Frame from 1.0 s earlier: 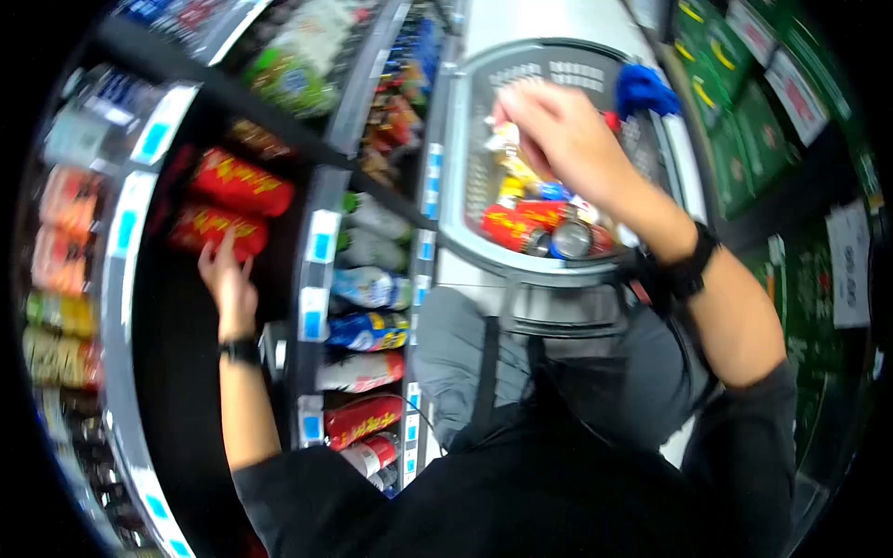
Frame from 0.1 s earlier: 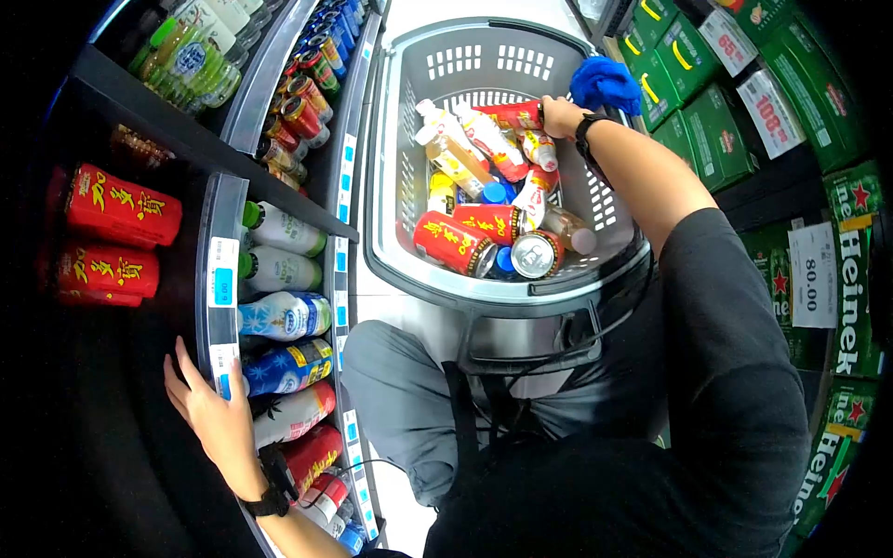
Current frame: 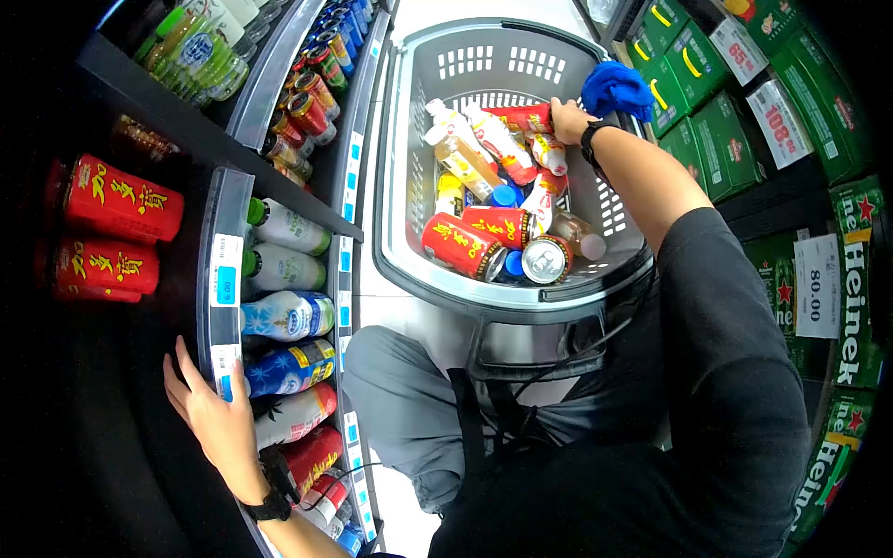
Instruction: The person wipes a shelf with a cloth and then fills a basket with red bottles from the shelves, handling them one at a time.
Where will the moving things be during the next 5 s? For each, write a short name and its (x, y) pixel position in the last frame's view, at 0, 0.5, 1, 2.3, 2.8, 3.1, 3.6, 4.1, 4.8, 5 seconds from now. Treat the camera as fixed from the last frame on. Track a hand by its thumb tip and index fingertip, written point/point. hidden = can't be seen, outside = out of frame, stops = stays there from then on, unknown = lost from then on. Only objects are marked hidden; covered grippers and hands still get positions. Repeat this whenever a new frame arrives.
red herbal tea bottle: (520, 119) (532, 108) (409, 301) (111, 263) (118, 253) (117, 253) (117, 253) (107, 279) (108, 265) (108, 265)
left hand: (225, 365)/(177, 335) (224, 362)/(171, 340) (410, 422)/(290, 350) (126, 266)/(110, 261) (108, 272)/(98, 264) unknown
right hand: (557, 127)/(556, 106) (523, 71)/(533, 59) outside/(502, 40) (473, 224)/(452, 237) (446, 295)/(433, 312) (438, 342)/(426, 348) (444, 359)/(434, 371) (430, 362)/(431, 375) (434, 391)/(434, 390) (435, 395)/(437, 396)

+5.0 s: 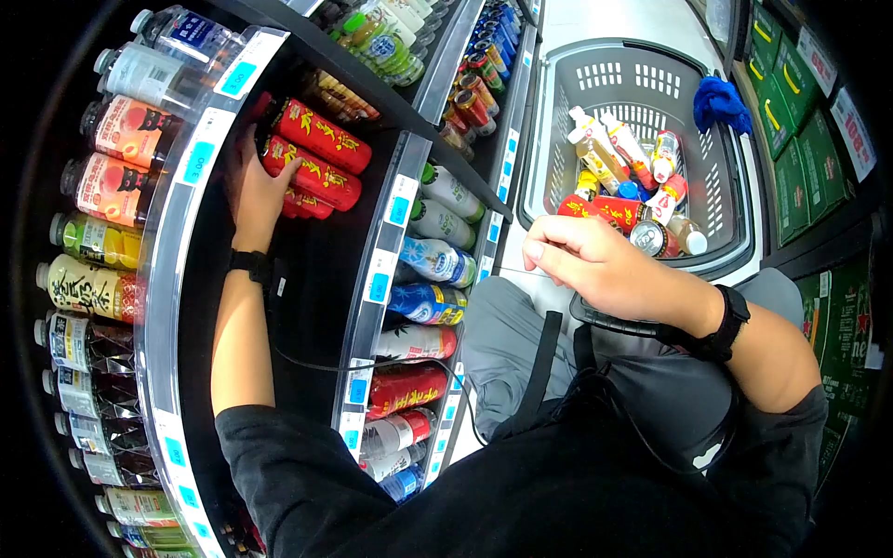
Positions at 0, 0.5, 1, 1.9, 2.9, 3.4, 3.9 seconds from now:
red herbal tea bottle: (303, 202) (279, 194) stops
left hand: (293, 154)/(255, 120) (294, 190)/(289, 192) (291, 190)/(285, 188) (311, 165)/(270, 169) (282, 180)/(272, 180) (240, 199)/(256, 189) (254, 216)/(258, 205)
right hand: (530, 249)/(534, 266) (522, 258)/(528, 271) (520, 267)/(527, 278) (516, 283)/(527, 288) (517, 292)/(527, 292) (527, 302)/(535, 301) (530, 276)/(542, 277)

